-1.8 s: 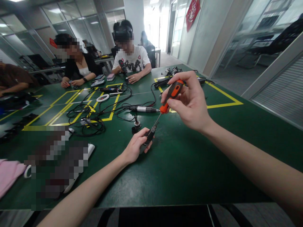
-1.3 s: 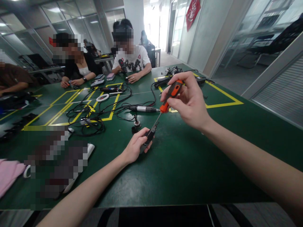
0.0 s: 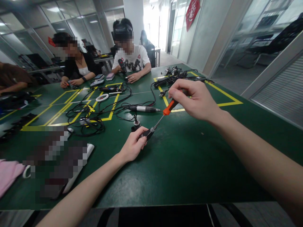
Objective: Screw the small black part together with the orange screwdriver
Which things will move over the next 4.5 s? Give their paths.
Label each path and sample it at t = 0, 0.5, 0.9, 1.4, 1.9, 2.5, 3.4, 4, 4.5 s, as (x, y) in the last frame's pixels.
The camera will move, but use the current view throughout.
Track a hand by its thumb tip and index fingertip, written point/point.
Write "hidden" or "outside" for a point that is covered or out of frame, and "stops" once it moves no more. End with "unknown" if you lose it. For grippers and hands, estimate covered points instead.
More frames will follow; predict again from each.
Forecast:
orange and black screwdriver: (172, 105) (172, 106) (174, 103) (171, 111) (158, 107) (158, 106) (161, 107) (163, 107) (159, 107)
small black cylindrical part with metal tip: (147, 135) (147, 136) (149, 134) (148, 135) (151, 137) (151, 136) (155, 137) (154, 140) (154, 136)
left hand: (147, 137)/(148, 138) (148, 141)/(149, 139) (154, 139)/(151, 132) (159, 141)/(153, 133) (159, 145)/(158, 136) (158, 146)/(158, 136) (161, 149)/(160, 138) (159, 148)/(156, 139) (157, 144)/(160, 133)
right hand: (165, 92)/(172, 100) (167, 92)/(174, 103) (169, 87)/(175, 93) (168, 101)/(162, 95) (159, 103)/(142, 85) (159, 104)/(143, 79) (159, 100)/(149, 85) (149, 112)/(157, 81) (155, 103)/(151, 84)

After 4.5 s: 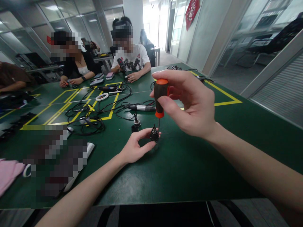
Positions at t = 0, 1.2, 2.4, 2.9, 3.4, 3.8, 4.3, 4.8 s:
orange and black screwdriver: (160, 105) (164, 108) (163, 104) (166, 105) (162, 105) (161, 104) (164, 104) (170, 101)
right hand: (155, 101)/(151, 82) (168, 99)/(163, 88) (156, 98)/(158, 83) (152, 102)/(161, 81) (153, 102)/(156, 82) (155, 100)/(153, 81) (150, 101)/(158, 80) (163, 93)/(167, 76)

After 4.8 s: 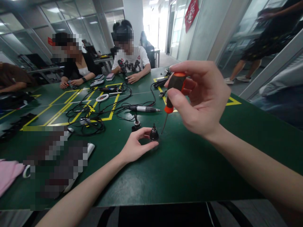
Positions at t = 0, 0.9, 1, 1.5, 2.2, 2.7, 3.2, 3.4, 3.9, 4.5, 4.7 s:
orange and black screwdriver: (172, 100) (164, 106) (163, 106) (165, 107) (166, 107) (166, 106) (167, 104) (177, 102) (170, 108) (172, 108) (175, 108)
left hand: (158, 144)/(157, 133) (161, 145)/(157, 138) (159, 144)/(158, 136) (158, 144)/(159, 135) (158, 145)/(159, 136) (162, 147)/(156, 138) (162, 148)/(157, 139) (158, 148)/(160, 138) (161, 148)/(161, 139) stops
right hand: (165, 93)/(168, 76) (163, 101)/(157, 83) (163, 101)/(155, 84) (151, 109)/(160, 83) (154, 107)/(164, 84) (157, 103)/(166, 83) (160, 98)/(170, 83) (175, 90)/(185, 74) (166, 102)/(171, 83) (155, 109)/(173, 84) (155, 107)/(177, 84)

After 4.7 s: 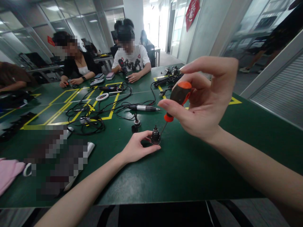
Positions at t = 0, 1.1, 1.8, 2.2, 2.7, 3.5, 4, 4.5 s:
orange and black screwdriver: (174, 108) (166, 104) (167, 101) (168, 101) (168, 99) stops
small black cylindrical part with metal tip: (155, 136) (160, 137) (159, 135) (158, 132) stops
left hand: (161, 148)/(161, 139) (166, 149)/(162, 135) (165, 150)/(155, 139) (160, 144)/(159, 133) (158, 141)/(160, 129) (157, 143)/(160, 132) stops
right hand: (154, 107)/(176, 84) (157, 102)/(162, 86) (159, 99)/(160, 83) (159, 99)/(161, 84) (166, 94)/(162, 75) (162, 93)/(164, 79) (163, 93)/(165, 80) (165, 92)/(165, 79)

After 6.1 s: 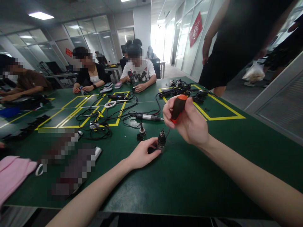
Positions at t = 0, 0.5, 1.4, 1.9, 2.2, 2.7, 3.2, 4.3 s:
right hand: (190, 93)/(171, 109) (190, 93)/(172, 108) (185, 96)/(173, 110) (187, 97)/(173, 110) (188, 99)/(170, 116) (187, 95)/(172, 115) (194, 89)/(172, 117) (198, 90)/(173, 123)

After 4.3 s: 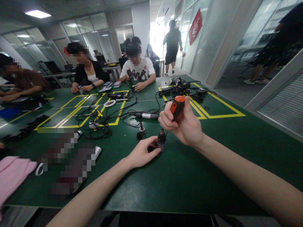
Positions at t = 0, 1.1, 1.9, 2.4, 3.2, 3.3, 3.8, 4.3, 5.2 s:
right hand: (198, 87)/(172, 121) (189, 90)/(169, 116) (181, 97)/(170, 116) (179, 96)/(167, 117) (178, 95)/(168, 121) (178, 95)/(170, 121) (178, 95)/(167, 117) (176, 99)/(165, 114) (176, 98)/(166, 116)

